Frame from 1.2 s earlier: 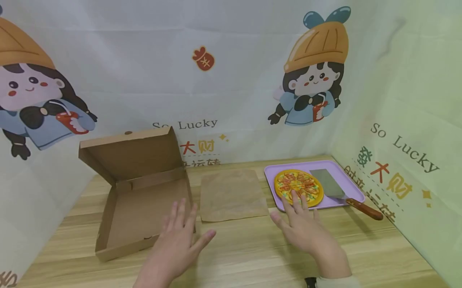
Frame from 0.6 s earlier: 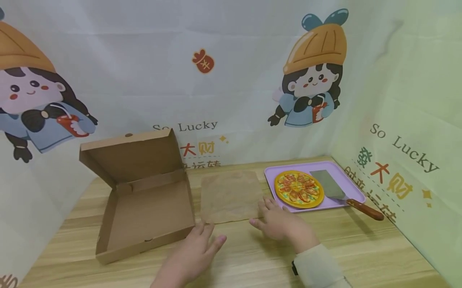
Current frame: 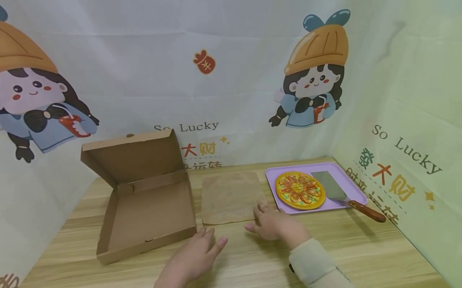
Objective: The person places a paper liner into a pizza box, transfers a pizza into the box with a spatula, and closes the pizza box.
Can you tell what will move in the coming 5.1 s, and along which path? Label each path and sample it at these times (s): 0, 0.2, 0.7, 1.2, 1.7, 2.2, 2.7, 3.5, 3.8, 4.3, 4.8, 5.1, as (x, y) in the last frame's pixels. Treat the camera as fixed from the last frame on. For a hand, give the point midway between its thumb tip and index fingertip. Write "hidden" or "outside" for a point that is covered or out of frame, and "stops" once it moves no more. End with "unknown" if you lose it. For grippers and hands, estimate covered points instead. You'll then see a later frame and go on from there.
brown paper liner: (232, 198) (233, 199) (234, 210) (235, 215) (238, 218) (238, 218) (238, 215) (211, 211) (206, 209) (197, 205) (189, 202) (172, 200)
left hand: (215, 228) (215, 228) (215, 230) (213, 227) (211, 236) (209, 235) (207, 230) (185, 226) (179, 223) (169, 219) (161, 215) (142, 215)
right hand: (243, 211) (246, 216) (250, 236) (248, 239) (253, 246) (253, 242) (251, 243) (252, 236) (254, 236) (257, 230) stops

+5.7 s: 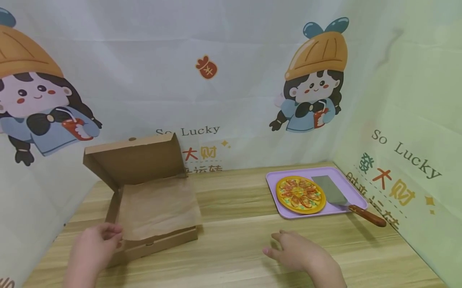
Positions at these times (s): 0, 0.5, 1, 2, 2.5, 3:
left hand: (125, 226) (121, 230) (118, 232) (137, 219) (168, 220) (187, 225)

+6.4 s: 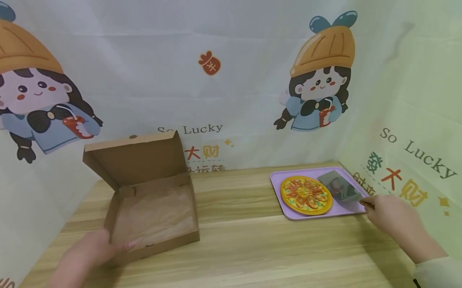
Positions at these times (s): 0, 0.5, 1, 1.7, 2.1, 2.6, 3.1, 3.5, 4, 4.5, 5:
toy pizza: (306, 195) (306, 195) (306, 195) (306, 195) (306, 195) (304, 193) (302, 189) stops
metal spatula with wooden handle: (353, 196) (363, 196) (362, 214) (350, 217) (344, 223) (347, 231) (338, 226) (332, 222) (328, 220) (323, 215) (320, 209)
right hand: (347, 199) (359, 199) (371, 206) (351, 207) (348, 212) (350, 230) (338, 225) (334, 225) (327, 226) (318, 218) (314, 210)

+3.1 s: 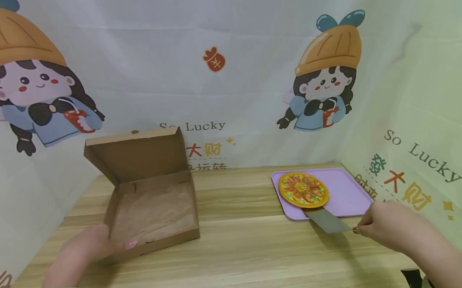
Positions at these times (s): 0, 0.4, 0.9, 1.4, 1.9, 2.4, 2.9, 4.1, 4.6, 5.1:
metal spatula with wooden handle: (341, 227) (335, 223) (331, 221) (326, 215) (323, 210) (319, 207) stops
right hand: (340, 226) (336, 226) (329, 227) (320, 218) (316, 210) (311, 208) (313, 209) (313, 208) (314, 205) (315, 205)

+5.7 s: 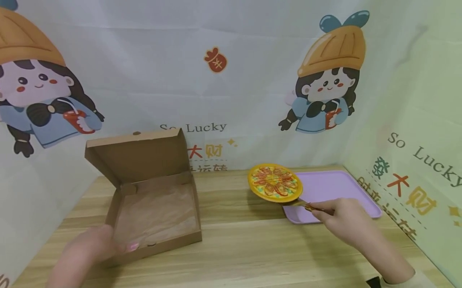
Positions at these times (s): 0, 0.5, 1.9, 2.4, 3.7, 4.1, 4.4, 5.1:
toy pizza: (275, 182) (241, 190) (199, 193) (193, 200) (161, 207) (157, 210) (154, 213) (155, 214)
metal spatula with wooden handle: (298, 203) (266, 208) (226, 208) (221, 214) (185, 218) (181, 219) stops
right hand: (297, 205) (267, 208) (230, 207) (226, 213) (192, 213) (187, 215) (184, 215) (185, 206)

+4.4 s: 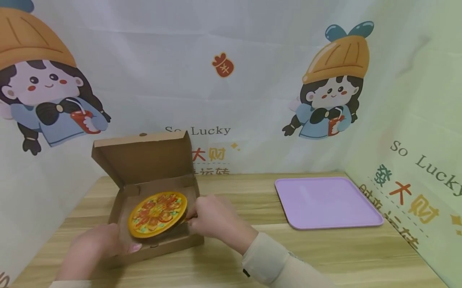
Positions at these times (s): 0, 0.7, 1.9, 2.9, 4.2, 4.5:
metal spatula with wooden handle: (183, 220) (184, 218) (209, 231) (216, 248) (215, 248) (219, 249)
right hand: (188, 217) (189, 208) (220, 224) (240, 266) (238, 270) (244, 269)

